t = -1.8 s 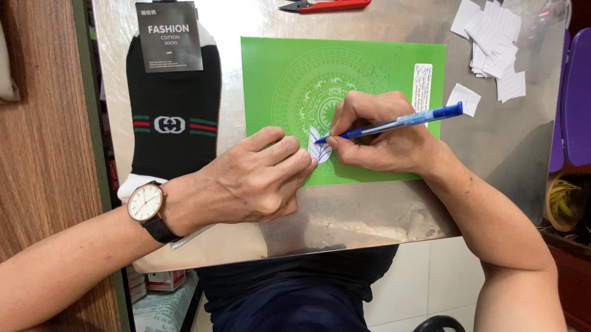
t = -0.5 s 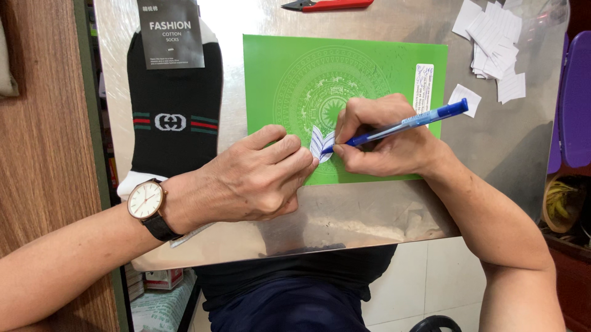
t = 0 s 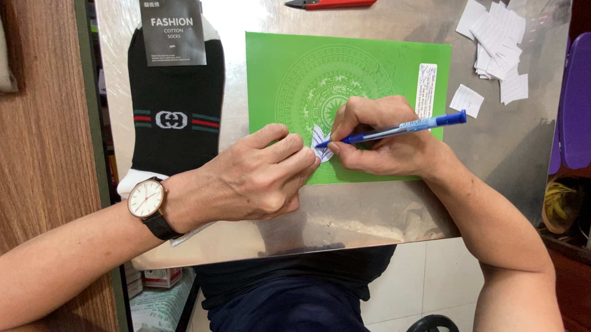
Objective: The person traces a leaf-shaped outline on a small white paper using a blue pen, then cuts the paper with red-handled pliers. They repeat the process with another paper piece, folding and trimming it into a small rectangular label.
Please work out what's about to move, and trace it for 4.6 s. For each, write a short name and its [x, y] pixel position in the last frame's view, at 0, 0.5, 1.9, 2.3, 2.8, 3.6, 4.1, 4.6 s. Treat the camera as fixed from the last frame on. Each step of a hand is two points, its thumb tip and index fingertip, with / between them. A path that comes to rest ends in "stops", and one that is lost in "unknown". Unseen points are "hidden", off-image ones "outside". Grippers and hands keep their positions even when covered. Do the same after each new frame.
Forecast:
blue ballpoint pen: [392, 132] [409, 122] [390, 132] [393, 127] [401, 123] [398, 122] [401, 124] [401, 134]
left hand: [296, 176]/[295, 164] [291, 180]/[307, 156] [291, 176]/[297, 161] [289, 176]/[297, 160] [289, 179]/[307, 147] stops
right hand: [332, 148]/[347, 140] [345, 145]/[358, 138] [331, 143]/[346, 134] [333, 129]/[347, 124] [339, 121]/[353, 117] [337, 130]/[352, 123] [338, 136]/[355, 132] [340, 148]/[357, 143]

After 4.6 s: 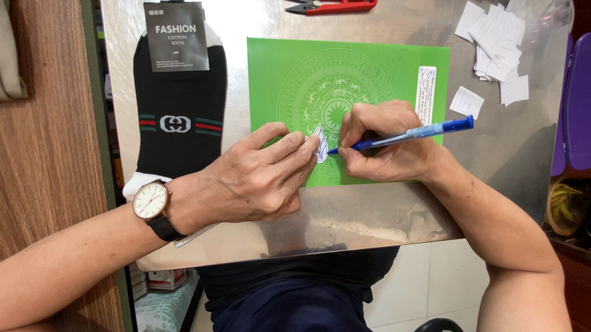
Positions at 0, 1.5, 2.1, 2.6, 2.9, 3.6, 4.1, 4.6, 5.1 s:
blue ballpoint pen: [402, 136] [404, 127] [408, 119] [398, 126] [396, 128] [391, 133] [395, 136] [386, 131] [417, 85]
leaf-shaped white paper cutout: [320, 146] [326, 149] [328, 142] [328, 143] [326, 143] [325, 142] [327, 143] [327, 142] [338, 84]
black socks with red-green stripe: [177, 115] [177, 115] [177, 115] [177, 115] [177, 115] [177, 115] [177, 115] [177, 115] [194, 144]
left hand: [294, 178]/[310, 148] [298, 187]/[304, 164] [297, 183]/[312, 152] [299, 185]/[308, 157] [296, 181]/[312, 148] [292, 193]/[312, 153] [281, 191]/[312, 152] [289, 193]/[310, 144] [227, 46]/[204, 39]
right hand: [341, 150]/[357, 146] [341, 140]/[359, 134] [343, 125]/[361, 119] [339, 131]/[354, 125] [335, 134]/[350, 128] [333, 151]/[350, 143] [342, 157]/[353, 152] [347, 139]/[345, 120] [361, 86]/[373, 59]

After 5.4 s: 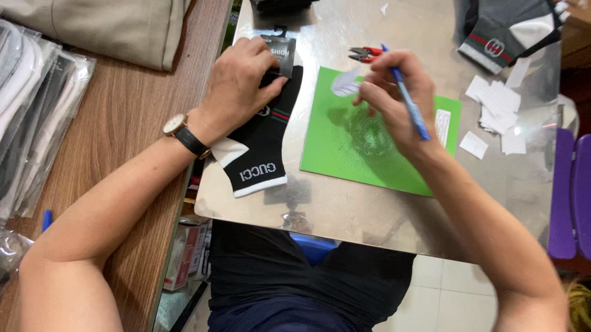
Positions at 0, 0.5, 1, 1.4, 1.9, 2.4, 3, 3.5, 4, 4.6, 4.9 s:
blue ballpoint pen: [405, 92] [349, 69] [336, 76] [337, 74] [334, 74] [319, 53] [327, 48] [437, 20] outside [544, 28] [527, 35]
leaf-shaped white paper cutout: [346, 84] [308, 59] [308, 65] [308, 62] [308, 60] hidden hidden hidden hidden outside outside
black socks with red-green stripe: [263, 124] [265, 125] [266, 126] [267, 125] [267, 125] [268, 125] [265, 115] outside outside stops
grey socks with white logo pattern: [506, 28] [506, 28] [506, 28] [506, 28] [506, 28] [506, 28] [506, 28] [506, 28] [506, 28] outside outside
left hand: [283, 80]/[272, 67] [280, 71]/[274, 72] [288, 82]/[285, 70] [287, 81]/[285, 70] [287, 81]/[285, 69] [290, 84]/[284, 73] [281, 74]/[263, 44] outside [307, 105]/[310, 71] [374, 260]/[379, 224] [367, 225]/[367, 198]
right hand: [364, 86]/[375, 72] [317, 62]/[326, 48] [308, 68]/[318, 58] [308, 66]/[320, 54] [306, 67]/[319, 54] [290, 48]/[301, 27] [282, 42]/[306, 16] unknown

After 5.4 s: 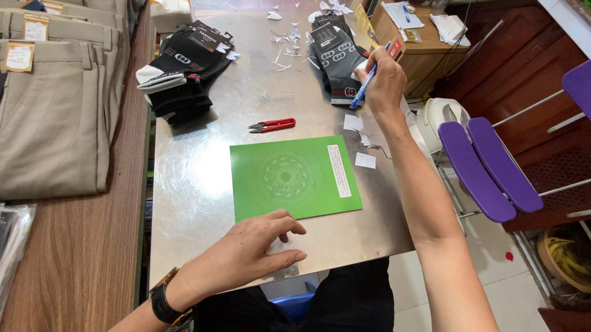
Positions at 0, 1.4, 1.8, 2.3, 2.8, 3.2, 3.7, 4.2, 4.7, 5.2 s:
blue ballpoint pen: [370, 76] [431, 271] [349, 123] [336, 119] stops
grey socks with white logo pattern: [338, 61] [208, 180] [187, 183] stops
small white paper square: hidden hidden hidden hidden [369, 118] [278, 167] [259, 154] [268, 170] [279, 164] [283, 162]
left hand: [303, 258]/[300, 237] [237, 216]/[213, 171] [228, 217]/[221, 169] [265, 238]/[264, 192] [261, 248]/[258, 195] [280, 185]/[276, 167] [259, 156]/[260, 157] [268, 175]/[270, 167] [274, 168]/[268, 150] [278, 172]/[281, 158]
right hand: [347, 62]/[368, 55] outside/[409, 317] [332, 115]/[330, 111] [366, 131]/[371, 120] [368, 124]/[372, 122] [293, 165]/[294, 175] [270, 169]/[269, 178] [277, 167]/[279, 161] [291, 169]/[287, 159] [291, 169]/[286, 155]

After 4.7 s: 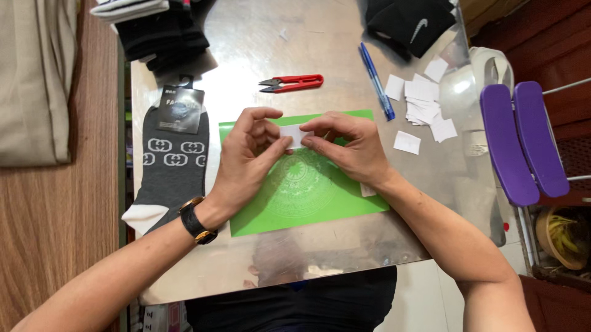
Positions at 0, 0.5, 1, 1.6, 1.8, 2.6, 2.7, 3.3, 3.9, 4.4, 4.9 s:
small white paper square: [295, 136] [301, 135] [294, 137] [291, 142] [295, 142] [298, 140] [298, 144] [273, 139] [281, 141] stops
left hand: [288, 142]/[282, 117] [294, 148]/[299, 130] [286, 145]/[289, 133] [285, 146]/[287, 139] [288, 145]/[289, 142] [286, 148]/[291, 137] [282, 153]/[287, 139] [266, 144]/[270, 135] stops
right hand: [309, 142]/[305, 129] [310, 143]/[305, 126] [302, 142]/[299, 132] [299, 142]/[295, 140] [305, 139]/[299, 140] [310, 131]/[300, 128] [306, 128]/[294, 126] [289, 145]/[285, 140] stops

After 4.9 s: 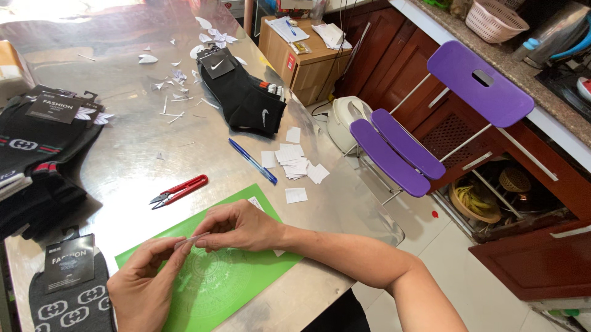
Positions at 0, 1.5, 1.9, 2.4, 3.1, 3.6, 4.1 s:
small white paper square: [193, 240] [188, 240] [183, 239] [197, 244] [208, 249] [206, 251] [205, 235]
left hand: [184, 250]/[183, 238] [184, 248]/[178, 229] [187, 239]/[176, 218] [200, 235]/[193, 220] [202, 254]/[206, 244] stops

